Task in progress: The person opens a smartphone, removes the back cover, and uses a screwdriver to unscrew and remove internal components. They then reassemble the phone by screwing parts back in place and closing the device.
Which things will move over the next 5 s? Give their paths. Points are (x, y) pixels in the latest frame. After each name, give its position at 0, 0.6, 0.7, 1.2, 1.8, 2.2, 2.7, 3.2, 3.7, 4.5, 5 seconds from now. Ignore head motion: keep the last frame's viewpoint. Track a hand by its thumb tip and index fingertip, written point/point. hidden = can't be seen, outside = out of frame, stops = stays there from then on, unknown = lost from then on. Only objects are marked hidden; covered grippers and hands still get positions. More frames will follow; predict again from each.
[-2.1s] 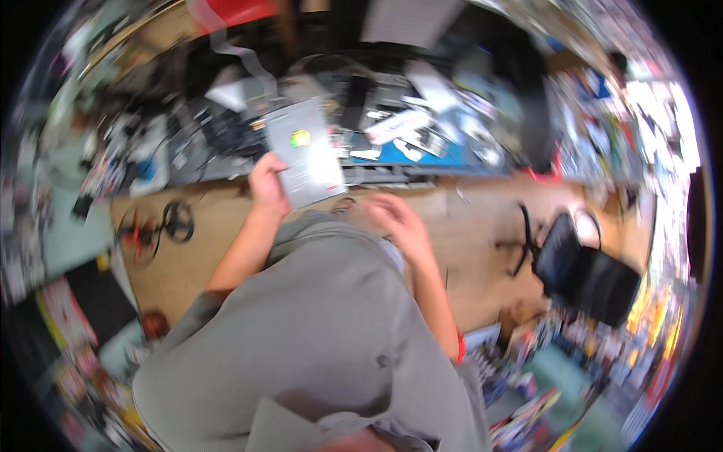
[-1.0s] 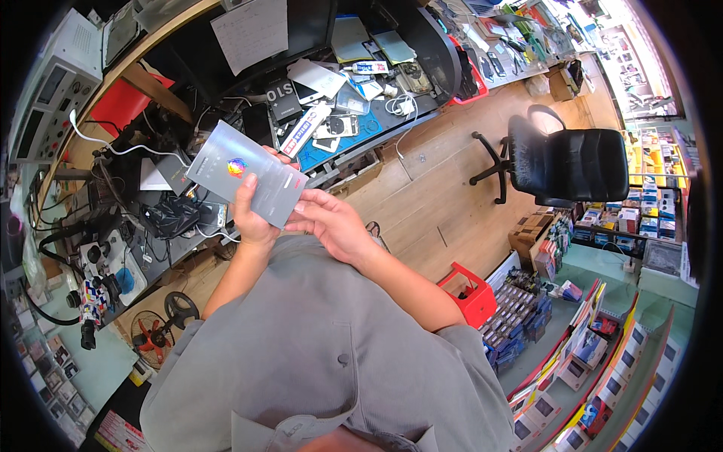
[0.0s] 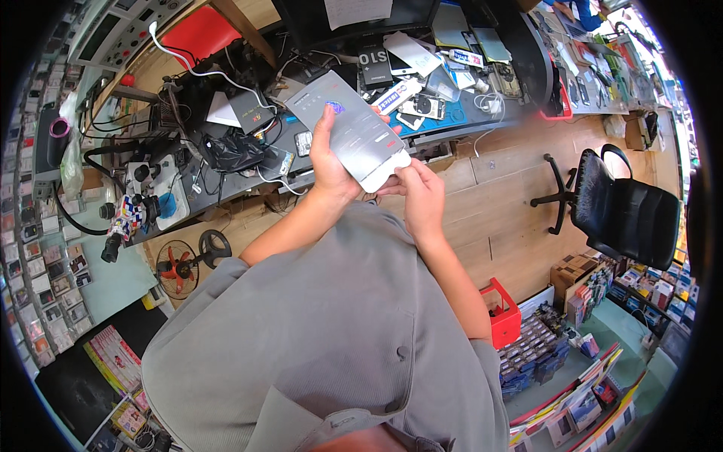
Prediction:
silver cardboard screen box: (348, 130) (335, 136) (327, 137) (262, 136) (245, 139) (222, 136) (204, 135) (211, 135) stops
black bubble-wrap sleeve: hidden hidden hidden (353, 153) (343, 154) (345, 144) (360, 139) (300, 130) (240, 138) stops
clear plastic bag: hidden hidden hidden hidden hidden hidden hidden (367, 151) (369, 139) (315, 124) (243, 113)
replacement phone screen with yellow sticker: hidden hidden hidden hidden hidden hidden hidden (354, 150) (368, 140) (363, 152) (381, 155)
left hand: (320, 105)/(373, 109) (354, 156)/(365, 108) (344, 154)/(357, 108) (276, 133)/(288, 100) (257, 137)/(264, 100) (217, 127)/(209, 121) (216, 125)/(187, 139) (269, 119)/(273, 116) (209, 114)/(186, 116) (276, 106)/(278, 89) (195, 110)/(173, 112)
right hand: (394, 166)/(387, 166) (388, 167)/(379, 163) (387, 165)/(380, 163) (388, 160)/(383, 149) (377, 160)/(377, 150) (390, 157)/(393, 146) (404, 160)/(404, 148) (385, 157)/(380, 149) (407, 158)/(401, 146) (398, 157)/(389, 148) (416, 156)/(409, 148)

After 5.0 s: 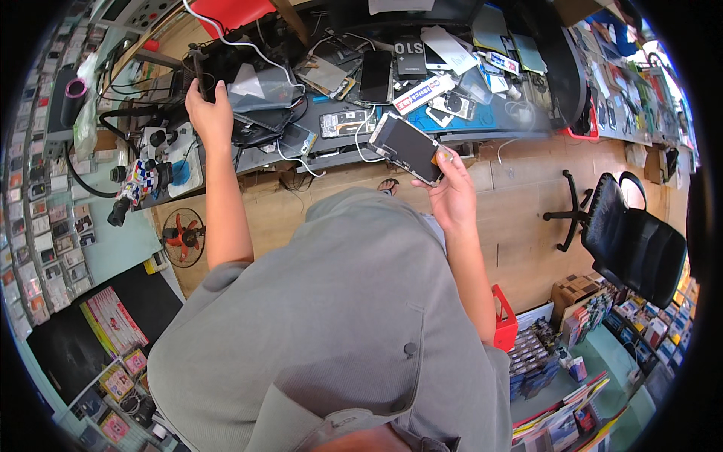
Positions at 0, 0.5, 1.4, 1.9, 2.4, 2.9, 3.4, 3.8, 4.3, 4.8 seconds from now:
replacement phone screen with yellow sticker: (408, 148) (424, 192) (450, 164) (453, 164) (459, 175) (456, 182) (469, 187) (509, 210) (567, 230) (613, 214)
left hand: (220, 80)/(196, 80) (404, 206)/(424, 191) (434, 196)/(448, 159) (435, 195)/(444, 161) (443, 197)/(448, 163) (447, 192)/(453, 177) (456, 204)/(462, 183) (492, 224)/(505, 205) (565, 249)/(567, 230) (616, 222)/(613, 214)
right hand: (443, 155)/(437, 145) (441, 167)/(432, 162) (451, 209)/(450, 193) (449, 203)/(455, 199) (450, 201)/(457, 198) (450, 202)/(456, 190) (463, 206)/(468, 203) (498, 224)/(502, 224) (566, 268)/(569, 261) (598, 238)/(593, 236)

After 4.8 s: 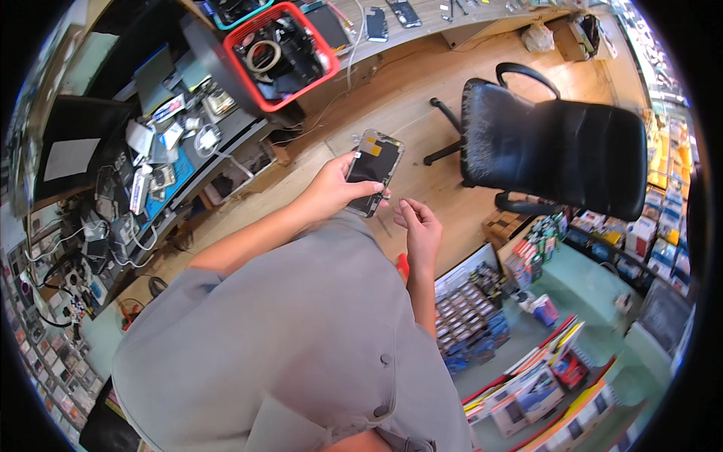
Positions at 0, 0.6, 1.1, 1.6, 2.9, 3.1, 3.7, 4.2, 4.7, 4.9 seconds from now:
replacement phone screen with yellow sticker: (372, 172) (430, 71) (455, 53) (461, 56) (510, 91) (513, 94) (516, 96) stops
small earpiece flex cable part: hidden (448, 18) (448, 18) (449, 20) (512, 78) (516, 81) (518, 83) stops
left hand: (380, 184)/(380, 170) (428, 64)/(432, 69) (453, 51)/(446, 48) (459, 51)/(445, 42) (504, 83)/(498, 75) (507, 85)/(503, 79) (510, 85)/(509, 84) stops
right hand: (405, 201)/(402, 199) (465, 39)/(465, 39) (453, 34)/(454, 22) (450, 25)/(452, 20) (507, 75)/(509, 72) (511, 77)/(512, 74) stops

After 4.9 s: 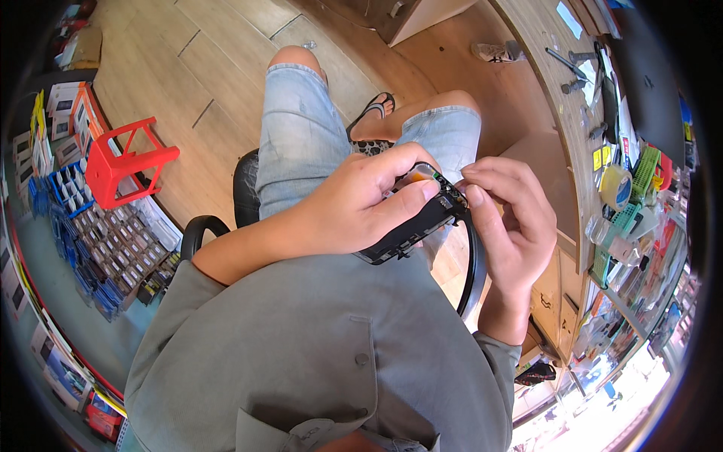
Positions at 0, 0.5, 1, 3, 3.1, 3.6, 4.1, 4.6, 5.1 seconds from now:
replacement phone screen with yellow sticker: (410, 216) (403, 219) (401, 218) (395, 217) (395, 218) (394, 212) (396, 212) (393, 209) (391, 207)
small earpiece flex cable part: (450, 198) (442, 202) (440, 200) (430, 199) (430, 198) (432, 190) (430, 190) (425, 194) (424, 189)
left hand: (430, 189)/(436, 184) (422, 196)/(428, 188) (423, 194)/(428, 183) (414, 190)/(417, 179) (413, 191)/(419, 179) (417, 184)/(422, 173) (409, 185)/(414, 172) (408, 183)/(411, 170) (410, 183)/(410, 168)
right hand: (467, 192)/(470, 177) (451, 193)/(451, 184) (449, 190)/(454, 179) (432, 210)/(451, 186) (427, 209)/(446, 190) (430, 197)/(444, 184) (421, 203)/(438, 197) (418, 211)/(430, 201) (424, 204)/(438, 192)

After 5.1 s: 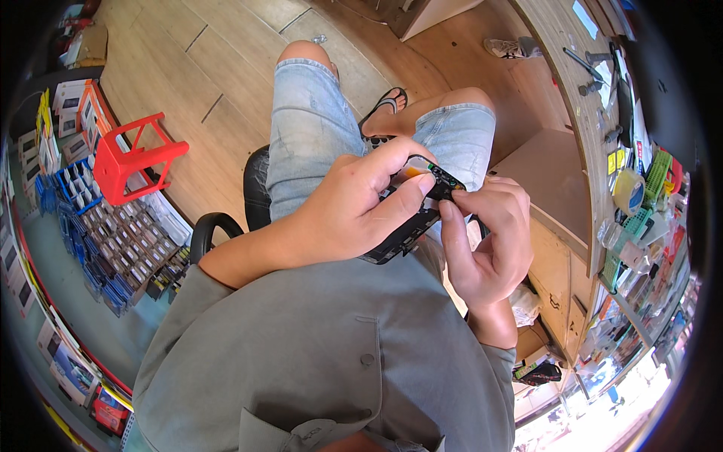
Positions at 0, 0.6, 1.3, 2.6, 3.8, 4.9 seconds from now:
right hand: (441, 208)/(456, 197) (445, 198)/(462, 190) (442, 202)/(460, 189) (442, 202)/(452, 183) (443, 199)/(454, 183) (443, 190)/(449, 176)

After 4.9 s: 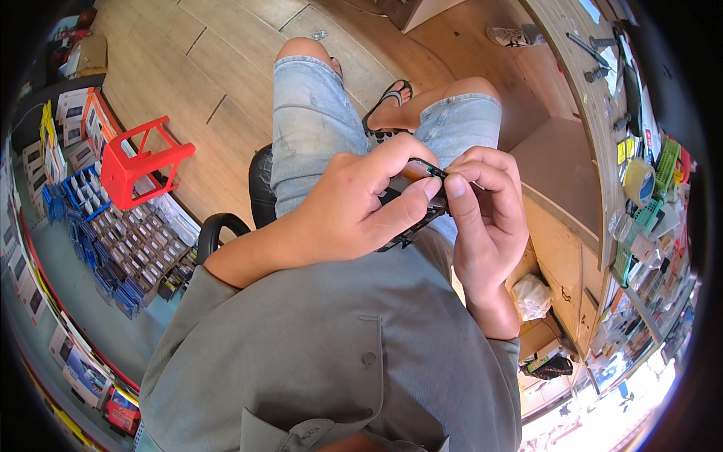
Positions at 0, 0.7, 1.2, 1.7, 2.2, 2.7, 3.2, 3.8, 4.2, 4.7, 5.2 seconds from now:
replacement phone screen with yellow sticker: (410, 206) (412, 208) (405, 206) (410, 209) (410, 210) (412, 211) (406, 213) (397, 217) (401, 212) (463, 91) (506, 57)
small earpiece flex cable part: (441, 182) (441, 184) (438, 189) (442, 188) (445, 185) (445, 186) (445, 184) (439, 189) (447, 180) (494, 71) (532, 40)
left hand: (433, 194)/(425, 170) (431, 194)/(424, 173) (423, 181)/(423, 169) (430, 187)/(425, 173) (427, 183)/(430, 173) (430, 187)/(432, 175) (425, 193)/(425, 177) (424, 194)/(425, 180) (431, 185)/(436, 174) (483, 62)/(485, 65) (525, 33)/(527, 39)
right hand: (446, 186)/(452, 171) (443, 195)/(454, 175) (425, 213)/(451, 190) (431, 204)/(455, 191) (439, 201)/(460, 187) (444, 199)/(468, 183) (445, 201)/(465, 180) (454, 195)/(452, 189) (460, 191)/(460, 190) (509, 80)/(506, 84) (598, 106)/(597, 79)

